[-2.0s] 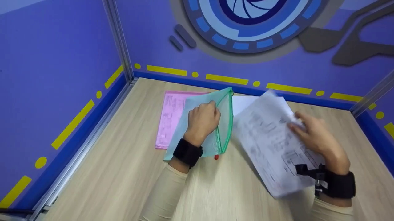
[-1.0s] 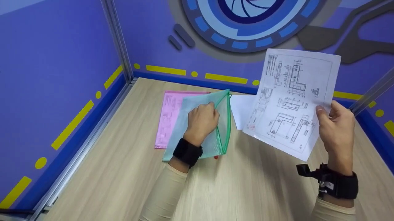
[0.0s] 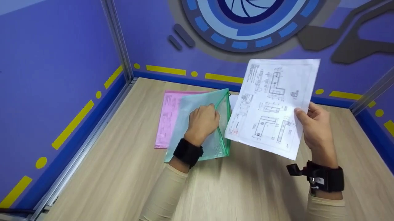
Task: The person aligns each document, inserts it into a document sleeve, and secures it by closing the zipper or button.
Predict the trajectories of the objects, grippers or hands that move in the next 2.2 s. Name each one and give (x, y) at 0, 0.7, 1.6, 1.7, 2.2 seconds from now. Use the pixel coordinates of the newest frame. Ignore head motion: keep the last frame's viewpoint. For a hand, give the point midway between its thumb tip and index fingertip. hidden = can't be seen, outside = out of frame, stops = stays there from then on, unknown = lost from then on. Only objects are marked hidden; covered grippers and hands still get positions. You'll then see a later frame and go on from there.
technical drawing sheet: (272, 106) (260, 119) (259, 122) stops
left hand: (217, 116) (216, 116) (221, 115) (221, 117) (225, 120)
right hand: (297, 105) (284, 113) (281, 118) (282, 117) (277, 113)

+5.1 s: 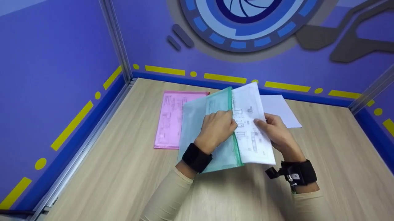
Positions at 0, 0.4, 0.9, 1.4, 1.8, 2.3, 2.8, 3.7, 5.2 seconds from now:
green mesh zipper pouch: (209, 131) (214, 131) (219, 131) (226, 135) (223, 129) (209, 121) (210, 122) (211, 123) (211, 125)
technical drawing sheet: (235, 126) (231, 129) (227, 130) (226, 133) (223, 129) (210, 121) (210, 122) (211, 123) (212, 125)
printed text sheet: (270, 110) (270, 110) (270, 110) (270, 110) (270, 110) (270, 110) (262, 115) (270, 128) (279, 131)
left hand: (232, 124) (238, 125) (245, 125) (250, 127) (236, 119) (218, 110) (218, 109) (219, 110) (220, 112)
right hand: (255, 120) (251, 122) (246, 123) (240, 129) (245, 118) (255, 123) (256, 132) (260, 139) (264, 133)

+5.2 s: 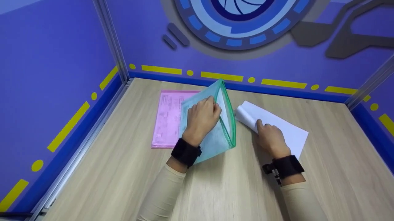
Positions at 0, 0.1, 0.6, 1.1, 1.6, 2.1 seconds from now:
printed text sheet: (273, 128) (273, 128) (273, 124) (273, 109) (283, 90) (281, 91)
right hand: (261, 131) (263, 129) (272, 132) (288, 107) (301, 97) (295, 98)

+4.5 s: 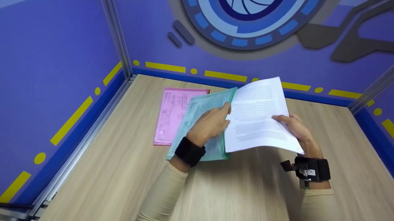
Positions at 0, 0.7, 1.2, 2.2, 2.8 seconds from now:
green mesh zipper pouch: (205, 126) (205, 126) (207, 125) (221, 113) (226, 106)
technical drawing sheet: (204, 126) (204, 126) (205, 125) (219, 113) (223, 106)
printed text sheet: (257, 117) (254, 119) (246, 119) (240, 114) (242, 109)
left hand: (231, 119) (226, 130) (232, 126) (255, 122) (257, 120)
right hand: (274, 118) (271, 118) (262, 118) (259, 110) (261, 107)

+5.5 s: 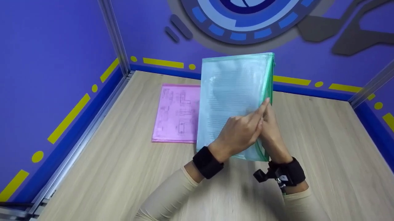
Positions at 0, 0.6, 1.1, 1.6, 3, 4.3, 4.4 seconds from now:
green mesh zipper pouch: (235, 106) (239, 100) (226, 98) (241, 108) (283, 130) (277, 131) (277, 131)
printed text sheet: (236, 106) (244, 102) (226, 99) (241, 109) (283, 131) (277, 132) (277, 132)
left hand: (267, 113) (257, 105) (245, 97) (232, 85) (259, 123) (249, 121) (248, 121)
right hand: (252, 106) (284, 94) (249, 122) (278, 110) (259, 114) (258, 121) (258, 121)

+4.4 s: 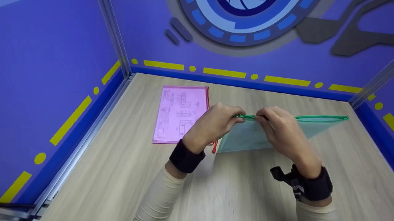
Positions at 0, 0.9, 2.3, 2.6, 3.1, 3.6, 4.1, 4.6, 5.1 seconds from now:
green mesh zipper pouch: (277, 131) (272, 130) (260, 125) (257, 124) (255, 124) (252, 124) (248, 123) (247, 123) (245, 122)
printed text sheet: (277, 133) (272, 131) (259, 127) (255, 126) (254, 126) (250, 125) (247, 125) (246, 124) (243, 124)
left hand: (248, 121) (243, 118) (226, 105) (223, 102) (222, 102) (216, 101) (213, 99) (212, 98) (210, 97)
right hand: (258, 122) (266, 118) (276, 114) (276, 114) (276, 113) (276, 113) (274, 113) (279, 111) (285, 111)

